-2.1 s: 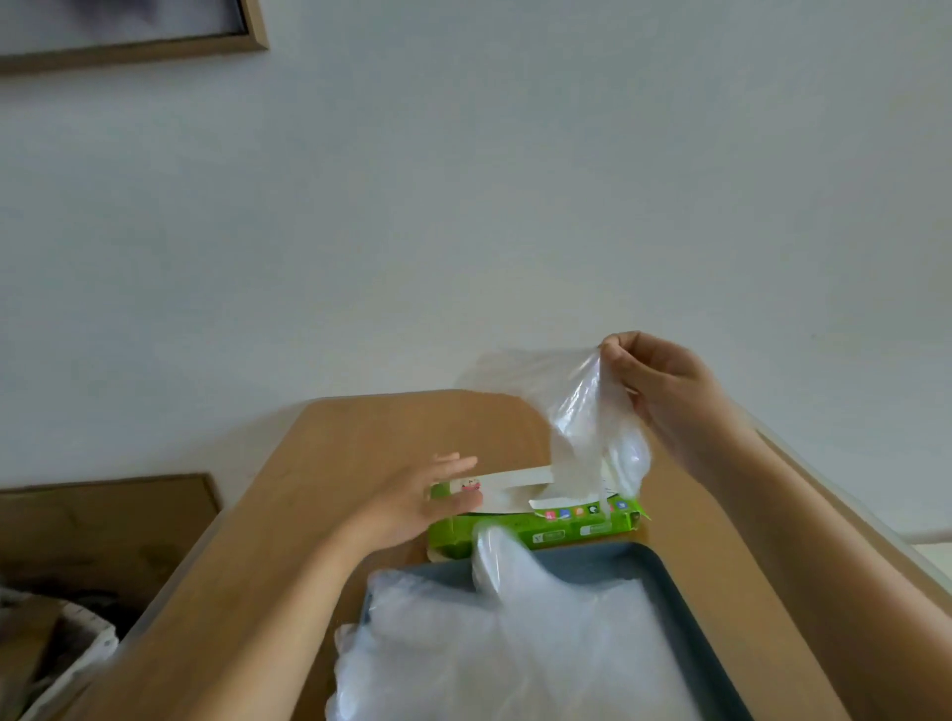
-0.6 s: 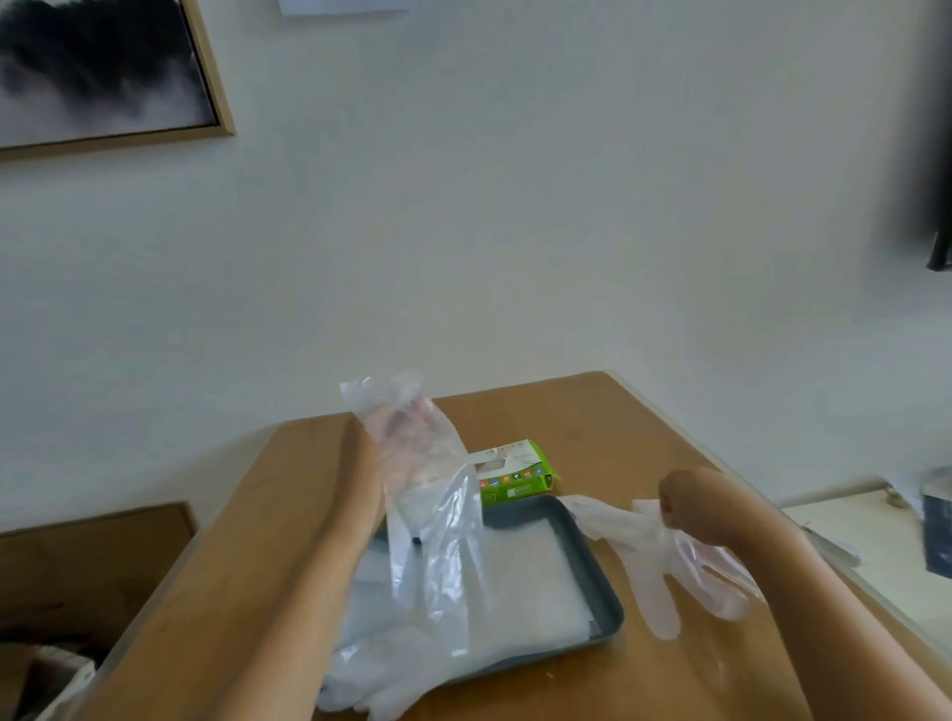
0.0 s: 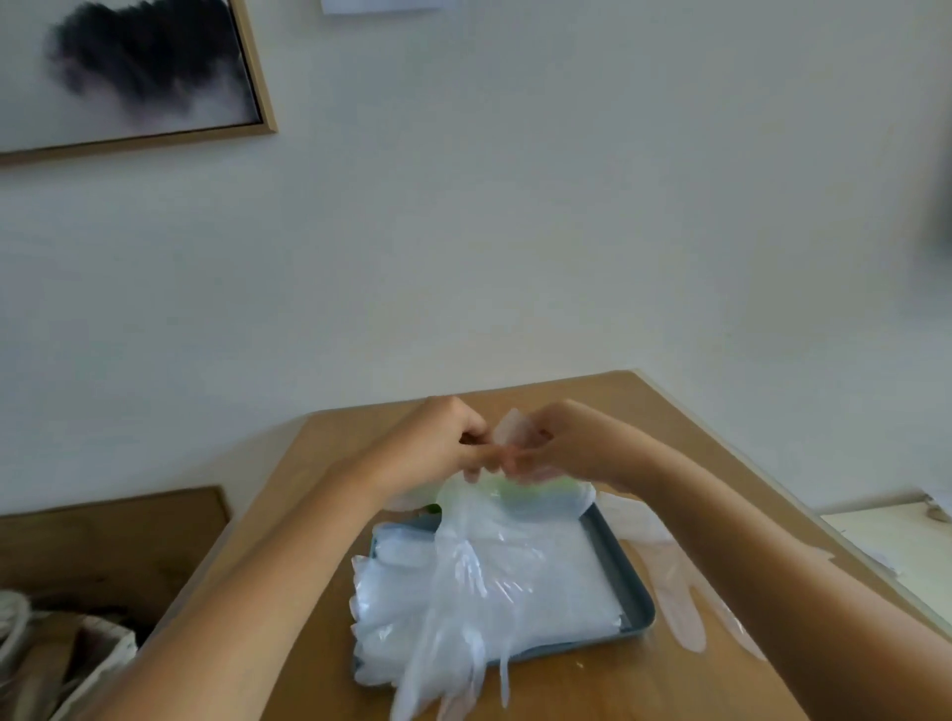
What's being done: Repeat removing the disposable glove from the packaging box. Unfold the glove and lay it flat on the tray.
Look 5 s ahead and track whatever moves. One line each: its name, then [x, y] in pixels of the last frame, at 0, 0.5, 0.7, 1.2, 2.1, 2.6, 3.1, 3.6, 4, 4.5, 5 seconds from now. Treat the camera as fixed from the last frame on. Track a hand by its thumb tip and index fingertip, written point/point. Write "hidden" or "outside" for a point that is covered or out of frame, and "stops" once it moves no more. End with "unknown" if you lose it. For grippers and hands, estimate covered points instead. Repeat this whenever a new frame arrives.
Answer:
clear disposable plastic glove: [483, 550] [461, 504] [455, 507] [490, 567] [505, 596] [505, 596] hidden hidden hidden hidden hidden
clear disposable plastic glove: [672, 562] [672, 562] [672, 562] [672, 562] [689, 581] [580, 520] [549, 567] [490, 550] [493, 526] [450, 525] [476, 557]
left hand: [517, 453]/[496, 470] [427, 498]/[426, 510] [413, 510]/[418, 507] [449, 485]/[457, 468] [491, 649]/[458, 534] [526, 494]/[518, 445] [517, 453]/[517, 464] [502, 437]/[489, 451] [471, 464]/[486, 492] [423, 465]/[427, 484] [465, 517]/[449, 520]
right hand: [500, 470]/[501, 471] [512, 432]/[510, 463] [529, 463]/[529, 497] [551, 516]/[565, 542] [640, 543]/[632, 510] [580, 444]/[576, 456] [556, 422]/[528, 454] [497, 424]/[510, 428] [504, 461]/[502, 395] [486, 429]/[498, 444] [545, 519]/[543, 535]

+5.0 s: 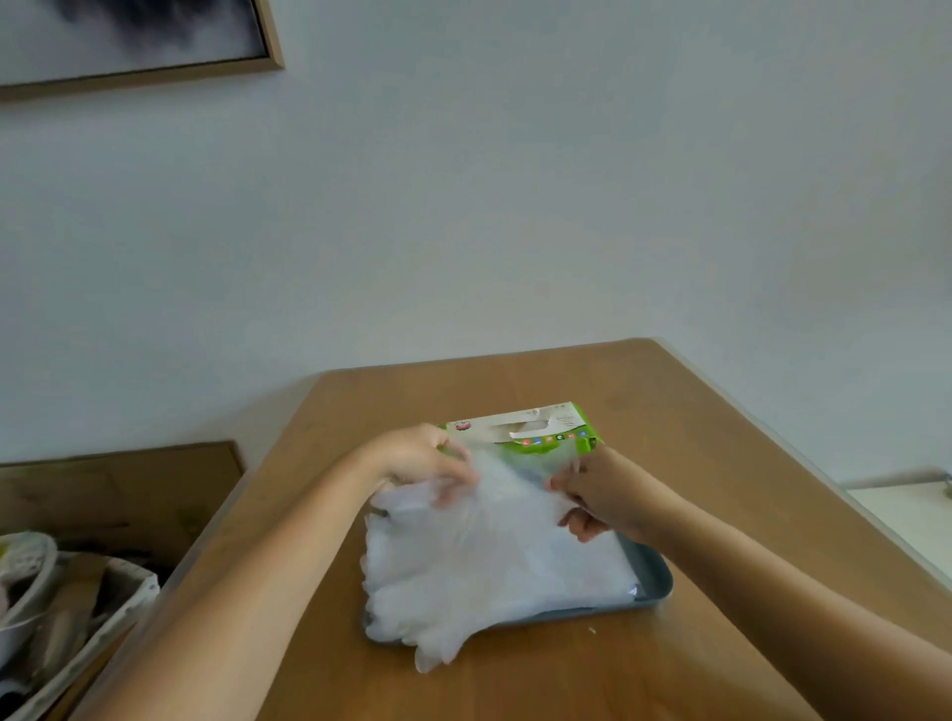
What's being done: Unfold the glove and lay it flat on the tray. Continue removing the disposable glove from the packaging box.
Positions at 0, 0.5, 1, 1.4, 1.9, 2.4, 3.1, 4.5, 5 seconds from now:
clear disposable plastic glove: [491, 520] [513, 549] [502, 551] [502, 551] [502, 551] [502, 551] [502, 551] hidden hidden
clear disposable plastic glove: hidden hidden hidden hidden hidden [515, 440] [528, 374] [445, 454] [473, 528]
left hand: [479, 480]/[462, 482] [507, 450]/[519, 438] [558, 563]/[532, 495] [451, 607]/[448, 499] [469, 433]/[464, 405] [471, 453]/[473, 420] [475, 394]/[486, 378] [434, 410]/[413, 420] [446, 466]/[441, 467]
right hand: [562, 485]/[560, 502] [575, 500]/[579, 511] [545, 547]/[515, 500] [596, 575]/[551, 508] [508, 430]/[499, 428] [515, 426]/[512, 431] [536, 337]/[517, 347] [486, 440]/[491, 453] [532, 476]/[537, 520]

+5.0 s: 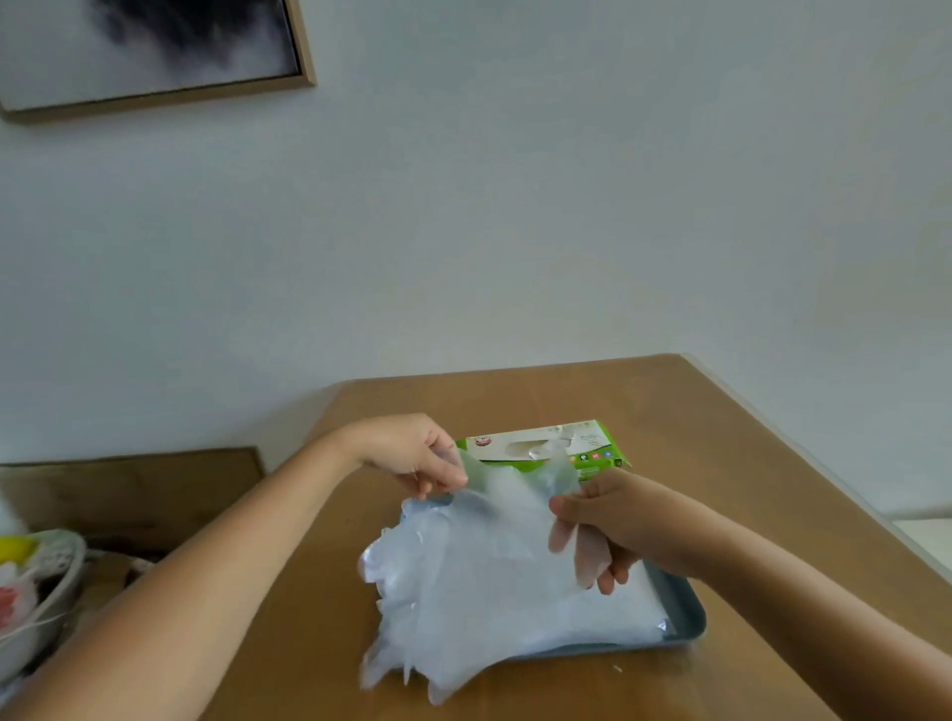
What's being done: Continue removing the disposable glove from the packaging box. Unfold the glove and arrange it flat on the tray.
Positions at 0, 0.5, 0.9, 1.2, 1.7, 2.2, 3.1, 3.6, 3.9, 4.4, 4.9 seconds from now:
clear disposable plastic glove: [491, 550] [540, 579] [528, 571] [526, 571] [527, 573] [527, 573] [527, 573] [527, 573] [527, 573] [527, 573] hidden
clear disposable plastic glove: hidden hidden hidden hidden hidden hidden hidden [549, 442] [548, 419] [540, 383] [516, 446]
left hand: [465, 484]/[460, 485] [570, 510]/[575, 502] [463, 563]/[464, 563] [443, 503]/[473, 490] [578, 588]/[557, 516] [465, 606]/[471, 543] [505, 465]/[502, 432] [504, 466]/[503, 435] [506, 464]/[504, 434] [498, 411]/[527, 395] [518, 382]/[535, 391]
right hand: [555, 500]/[560, 547] [587, 527]/[604, 575] [601, 535]/[619, 577] [599, 536]/[619, 579] [571, 600]/[531, 523] [585, 543]/[562, 513] [531, 457]/[526, 449] [538, 429]/[538, 431] [566, 370]/[565, 377] [578, 367]/[552, 375] [567, 386]/[529, 423]

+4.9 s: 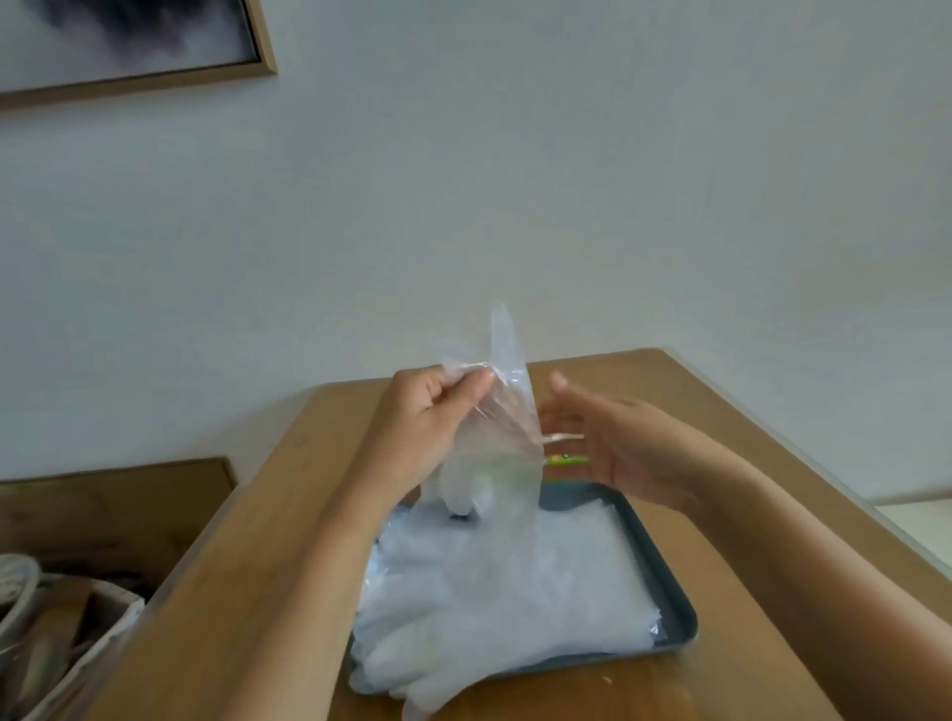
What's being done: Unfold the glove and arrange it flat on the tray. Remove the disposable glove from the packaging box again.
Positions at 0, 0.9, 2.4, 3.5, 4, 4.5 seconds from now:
clear disposable plastic glove: [494, 446] [529, 527] [497, 567] [511, 569] stops
left hand: [495, 377]/[513, 387] [544, 445]/[543, 452] [428, 546]/[420, 546] [524, 575]/[509, 485] [482, 446]/[477, 428] [474, 463]/[476, 437]
right hand: [546, 380]/[508, 421] [542, 451]/[534, 412] [575, 517]/[591, 535] [595, 639]/[543, 526] [539, 439]/[530, 427] [535, 421]/[535, 428]

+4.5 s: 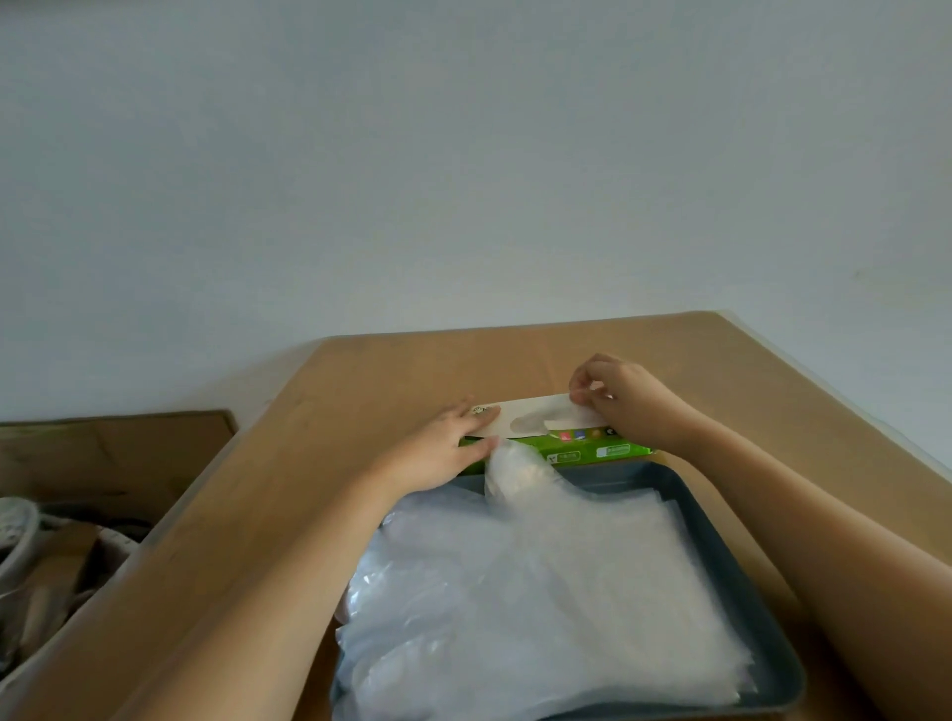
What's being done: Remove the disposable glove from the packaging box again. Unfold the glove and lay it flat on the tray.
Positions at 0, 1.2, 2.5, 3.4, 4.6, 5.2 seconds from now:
clear disposable plastic glove: [573, 412] [552, 457] [459, 462] [527, 577] [543, 585] [543, 585]
left hand: [497, 435]/[499, 404] [580, 322]/[522, 340] [417, 432]/[416, 432] [384, 506]/[375, 523] [468, 559]/[466, 490] [510, 462]/[520, 438]
right hand: [573, 389]/[572, 397] [541, 435]/[552, 318] [475, 326]/[476, 357] [619, 505]/[634, 524] [583, 452]/[584, 419] [554, 378]/[556, 391]

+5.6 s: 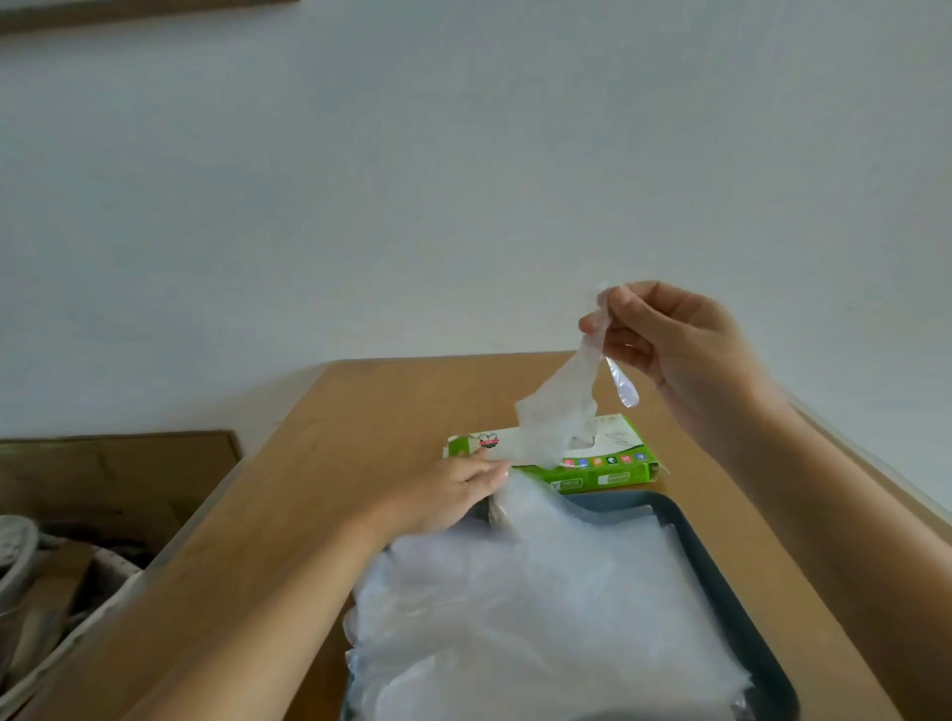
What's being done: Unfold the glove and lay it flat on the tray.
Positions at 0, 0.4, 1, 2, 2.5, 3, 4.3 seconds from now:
clear disposable plastic glove: [562, 401] [548, 446] [529, 462] [723, 482] [540, 396] [531, 553] [551, 596]
left hand: [504, 463]/[517, 456] [588, 445]/[579, 434] [530, 397]/[552, 421] [648, 554]/[653, 504] [411, 400]/[377, 413] [419, 590]/[427, 605] [549, 679]/[542, 527]
right hand: [609, 294]/[598, 307] [592, 288]/[574, 313] [559, 495]/[570, 472] [648, 371]/[563, 374] [625, 314]/[619, 318] [678, 585]/[663, 600] [722, 496]/[673, 512]

